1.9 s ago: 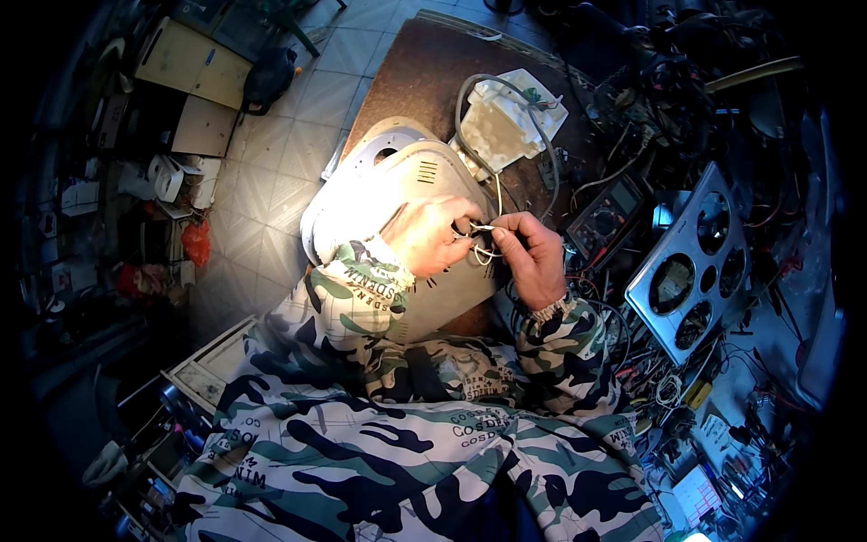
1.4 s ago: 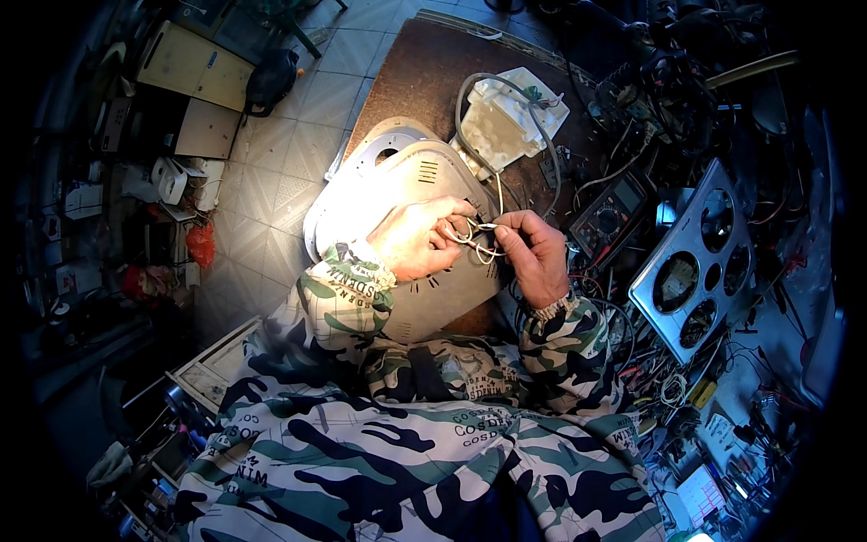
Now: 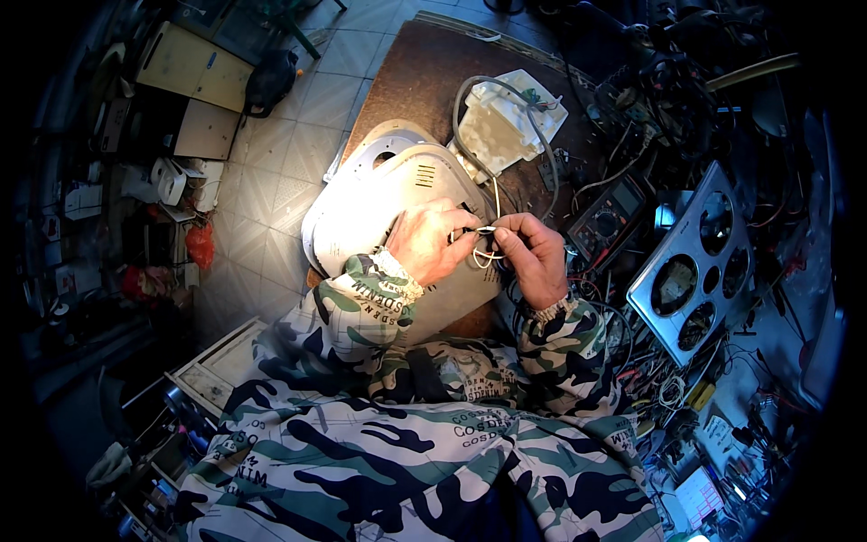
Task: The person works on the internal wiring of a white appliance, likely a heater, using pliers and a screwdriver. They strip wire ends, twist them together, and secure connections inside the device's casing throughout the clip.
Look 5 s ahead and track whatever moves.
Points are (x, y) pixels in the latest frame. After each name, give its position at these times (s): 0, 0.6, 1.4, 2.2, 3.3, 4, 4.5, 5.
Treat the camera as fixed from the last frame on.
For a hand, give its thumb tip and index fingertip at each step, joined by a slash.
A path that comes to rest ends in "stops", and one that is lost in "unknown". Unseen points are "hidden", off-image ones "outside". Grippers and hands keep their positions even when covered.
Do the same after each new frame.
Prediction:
right hand: (499, 232)/(493, 233) (501, 228)/(497, 229) (502, 226)/(498, 225) (501, 231)/(498, 230) (498, 226)/(496, 228) (493, 244)/(495, 237) (496, 258)/(499, 250) (504, 233)/(504, 228)

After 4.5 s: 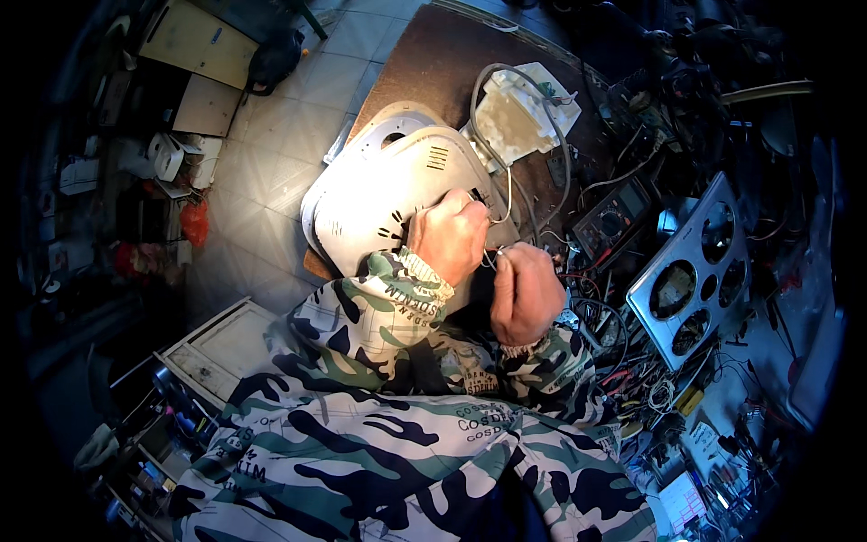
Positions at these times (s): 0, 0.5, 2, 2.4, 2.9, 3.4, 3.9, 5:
white appliance wires: (496, 236) (495, 232) (494, 232) (494, 233) (492, 232) (490, 226) (485, 226) (462, 223)
left hand: (481, 223)/(481, 218) (476, 229)/(478, 221) (469, 220)/(470, 215) (467, 219)/(467, 215) (467, 217)/(467, 215) (465, 213)/(464, 213) (458, 213)/(457, 213) (451, 241)/(456, 208)
right hand: (501, 258)/(505, 250) (510, 233)/(510, 227) (523, 234)/(524, 227) (526, 249)/(530, 236) (534, 218)/(525, 215) (553, 201)/(543, 196) (527, 202)/(520, 198) (475, 219)/(477, 212)

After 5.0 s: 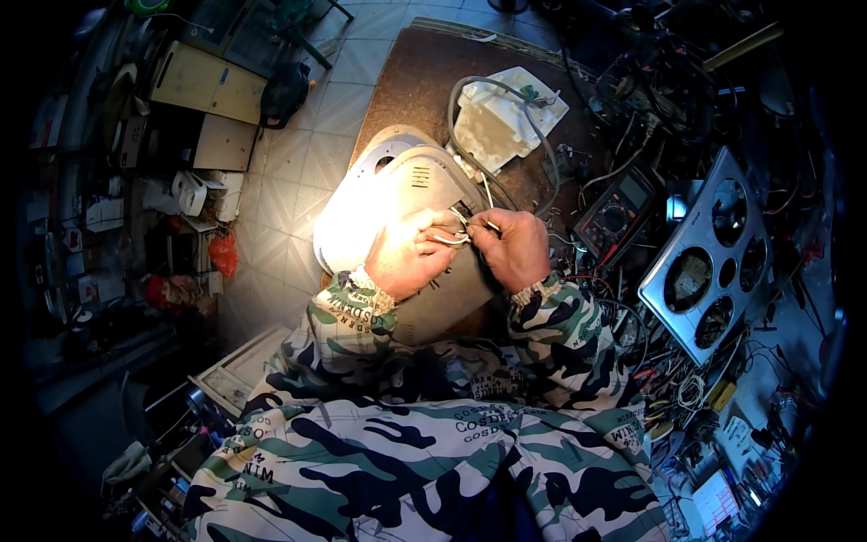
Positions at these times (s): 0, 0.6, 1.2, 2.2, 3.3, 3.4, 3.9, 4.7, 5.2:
white appliance wires: (461, 234) (461, 227) (476, 229) (488, 236) (491, 234) (491, 235) (499, 236) (490, 227) (489, 215)
left hand: (452, 252)/(454, 221) (441, 219)/(453, 214) (460, 224)/(464, 216) (475, 234)/(479, 224) (479, 232)/(480, 225) (477, 231)/(480, 224) (480, 229)/(482, 222) (473, 225)/(473, 218) (470, 219)/(470, 214)
right hand: (472, 229)/(475, 222) (473, 229)/(474, 225) (480, 234)/(483, 227) (487, 230)/(489, 232) (496, 234)/(499, 224) (496, 231)/(499, 227) (507, 223)/(504, 224) (483, 259)/(489, 251) (470, 250)/(473, 246)

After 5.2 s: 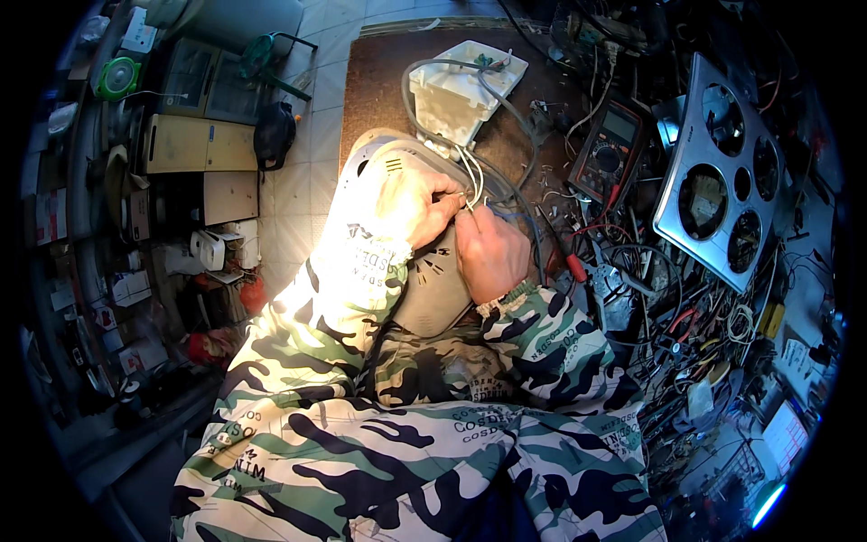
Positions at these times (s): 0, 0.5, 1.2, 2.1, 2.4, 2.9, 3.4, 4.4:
white appliance wires: (471, 190) (482, 186) (496, 197) (502, 198) (497, 202) (490, 197) (487, 190) (486, 188)
left hand: (453, 199)/(453, 194) (462, 193)/(472, 182) (484, 195)/(487, 191) (491, 201)/(495, 196) (490, 198)/(493, 194) (479, 191)/(483, 188) stops
right hand: (462, 229)/(463, 225) (484, 216)/(484, 211) (499, 229)/(502, 223) (496, 232)/(497, 218) (522, 303)/(527, 295) (611, 312)/(640, 302) (599, 306)/(612, 301) (631, 307)/(636, 306)

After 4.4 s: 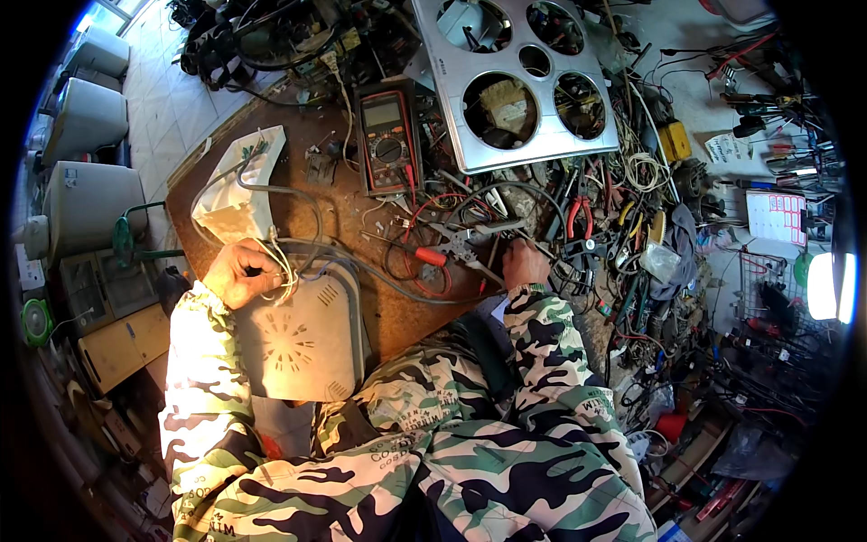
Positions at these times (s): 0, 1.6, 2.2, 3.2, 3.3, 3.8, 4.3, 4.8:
white appliance wires: (284, 278) (288, 271) (296, 266) stops
metal scissors: hidden hidden (428, 406) (444, 410) (430, 358) (338, 329) (334, 323) (322, 327)
left hand: (276, 286)/(277, 281) (280, 279)/(279, 273) (286, 275)/(286, 267) (289, 272)/(292, 263) stops
right hand: (507, 251)/(512, 246) (535, 234)/(545, 237) (454, 417)/(454, 412) (456, 425)/(444, 407) (434, 397)/(428, 376) (351, 364)/(357, 335) (353, 355)/(351, 323) (333, 363)/(337, 337)

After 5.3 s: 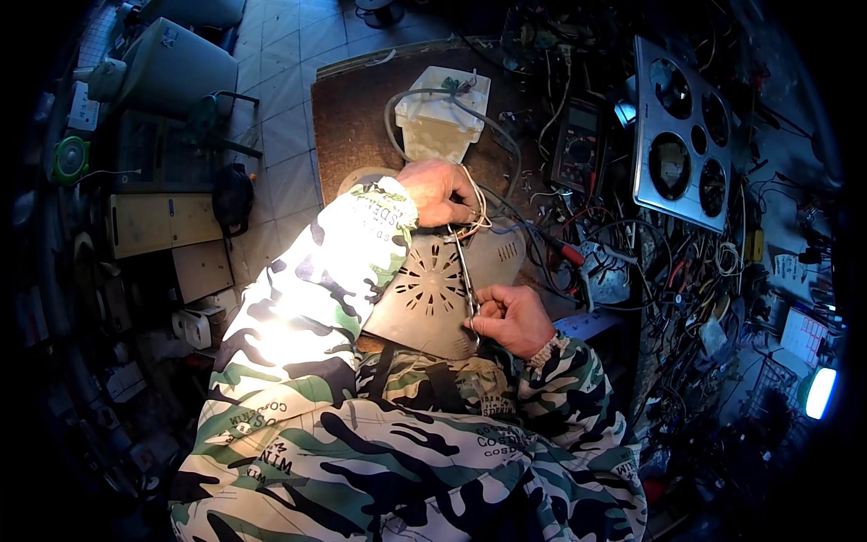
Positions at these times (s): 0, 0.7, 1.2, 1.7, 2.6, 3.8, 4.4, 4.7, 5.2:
white appliance wires: (475, 215) (479, 217) (477, 208) (477, 213) (468, 212) (466, 210) stops
metal scissors: (466, 283) (579, 252) hidden hidden hidden hidden hidden hidden hidden
left hand: (465, 217)/(469, 210) (465, 222)/(468, 215) (463, 222)/(466, 213) (458, 220)/(461, 211) (455, 221)/(456, 213) stops
right hand: (467, 324)/(473, 306) (575, 278)/(585, 268) (488, 217)/(489, 206) (496, 218)/(492, 209) (489, 234)/(484, 225) (468, 218)/(473, 208) (478, 214)/(467, 198) (472, 217)/(472, 213) (477, 219)/(462, 206)

